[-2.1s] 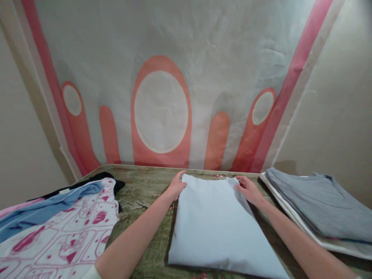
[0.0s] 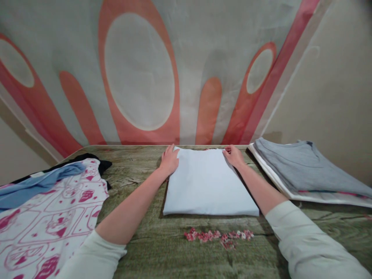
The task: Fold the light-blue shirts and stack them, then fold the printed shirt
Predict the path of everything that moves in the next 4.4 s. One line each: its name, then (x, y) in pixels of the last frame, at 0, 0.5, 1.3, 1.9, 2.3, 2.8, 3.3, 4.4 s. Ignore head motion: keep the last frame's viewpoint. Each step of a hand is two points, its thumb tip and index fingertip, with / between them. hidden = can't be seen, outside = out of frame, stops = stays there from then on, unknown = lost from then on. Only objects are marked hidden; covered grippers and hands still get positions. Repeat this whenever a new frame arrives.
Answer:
light-blue T-shirt with small logo: (206, 178) (207, 176) (198, 169) stops
left hand: (179, 158)/(180, 149) (221, 194)/(219, 177) (230, 202)/(229, 182) (234, 208)/(239, 195) (236, 210)/(241, 197) (236, 211)/(240, 198) (213, 185)/(213, 173) (222, 194)/(223, 180)
right hand: (224, 151)/(226, 149) (228, 149)/(230, 146) (227, 150)/(227, 148) (225, 149)/(225, 145) (224, 148)/(223, 142) (221, 153)/(224, 147) (219, 183)/(213, 171) (238, 187)/(234, 178)

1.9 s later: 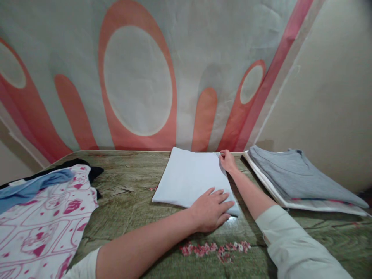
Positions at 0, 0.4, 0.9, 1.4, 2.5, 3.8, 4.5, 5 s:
light-blue T-shirt with small logo: (195, 177) (195, 176) (194, 175) (194, 175) (194, 175) (193, 170) stops
left hand: (231, 218)/(235, 204) (233, 221)/(238, 206) (233, 221)/(237, 207) (210, 194)/(210, 181) (219, 203)/(220, 188) (221, 202)/(224, 190) (221, 208)/(224, 192) (230, 223)/(234, 204)
right hand: (221, 156)/(220, 152) (220, 155)/(219, 149) (217, 160)/(220, 154) (216, 191)/(209, 178) (235, 196)/(231, 186) (231, 203)/(223, 187) (235, 204)/(231, 193) (243, 205)/(224, 190)

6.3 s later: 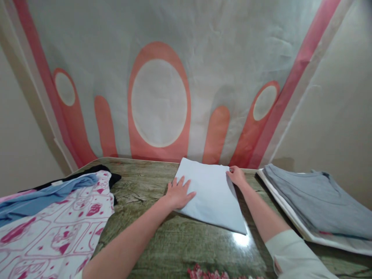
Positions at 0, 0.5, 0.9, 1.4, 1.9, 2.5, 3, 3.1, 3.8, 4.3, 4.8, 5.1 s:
light-blue T-shirt with small logo: (206, 191) (210, 201) (210, 202) (216, 196) (211, 195) stops
left hand: (196, 194)/(191, 181) (194, 200)/(191, 189) (177, 196)/(180, 188) (167, 205)/(168, 201) (169, 210)/(171, 205) (180, 205)/(182, 194) (178, 220)/(184, 201) (177, 220)/(183, 201) (167, 208)/(172, 197) (208, 246)/(204, 215) (206, 246)/(204, 214) (201, 234)/(201, 210)
right hand: (228, 172)/(230, 169) (230, 172)/(232, 176) (231, 173)/(233, 174) (235, 171)/(235, 169) (204, 192)/(206, 184) (204, 194)/(205, 184) (204, 194)/(205, 183) (204, 194)/(205, 184) (204, 194)/(205, 183) (199, 199)/(194, 190) (228, 181)/(231, 175) (215, 191)/(216, 180)

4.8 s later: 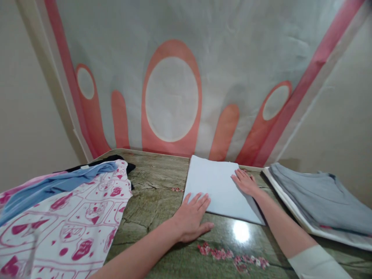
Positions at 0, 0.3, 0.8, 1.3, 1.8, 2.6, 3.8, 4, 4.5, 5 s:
light-blue T-shirt with small logo: (218, 186) (216, 185) (212, 208) (214, 210) (215, 209) (215, 209) (212, 214) (216, 220) (210, 220) (209, 216)
left hand: (215, 226)/(212, 201) (210, 216)/(209, 198) (209, 218)/(210, 199) (211, 219)/(210, 201) (194, 202)/(185, 188) (191, 199)/(184, 185) (202, 182)/(203, 170) (212, 192)/(217, 179) outside (240, 274)/(246, 270)
right hand: (234, 176)/(236, 170) (222, 183)/(222, 174) (216, 208)/(215, 191) (225, 182)/(225, 173) (186, 193)/(180, 184) (191, 192)/(186, 181) (251, 236)/(252, 237) (256, 239)/(264, 254) (274, 220)/(249, 206) (262, 213)/(249, 207)

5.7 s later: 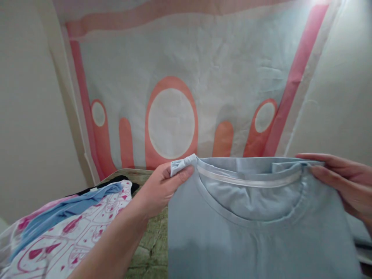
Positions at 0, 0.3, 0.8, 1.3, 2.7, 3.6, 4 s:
light-blue T-shirt with small logo: (259, 252) (223, 243) (224, 240) (223, 234) (224, 230) (225, 236) (223, 239)
left hand: (194, 172)/(198, 173) (191, 186)/(192, 187) (193, 187)/(196, 182) (202, 197)/(199, 186) (193, 249)/(191, 217) outside/(194, 262) outside/(187, 260)
right hand: (311, 173)/(299, 159) (241, 190)/(239, 189) (245, 187)/(244, 184) (236, 200)/(235, 190) (261, 233)/(258, 220) (276, 251)/(269, 235) (211, 188)/(208, 188)

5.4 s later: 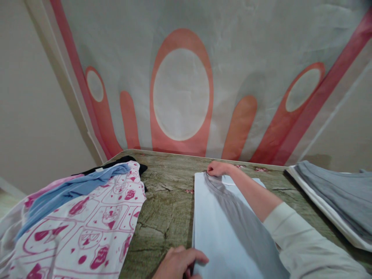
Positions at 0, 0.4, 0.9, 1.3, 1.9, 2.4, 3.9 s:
left hand: outside/(204, 267) outside/(202, 256) (202, 263)/(204, 228) (203, 174)/(199, 166) (203, 172)/(204, 167) (203, 172)/(203, 171) (200, 172)/(198, 168)
right hand: (212, 174)/(211, 177) (209, 171)/(209, 174) (203, 174)/(203, 172) (208, 166)/(205, 163) (221, 160)/(218, 156) (228, 152)/(224, 149) (259, 180)/(258, 177)

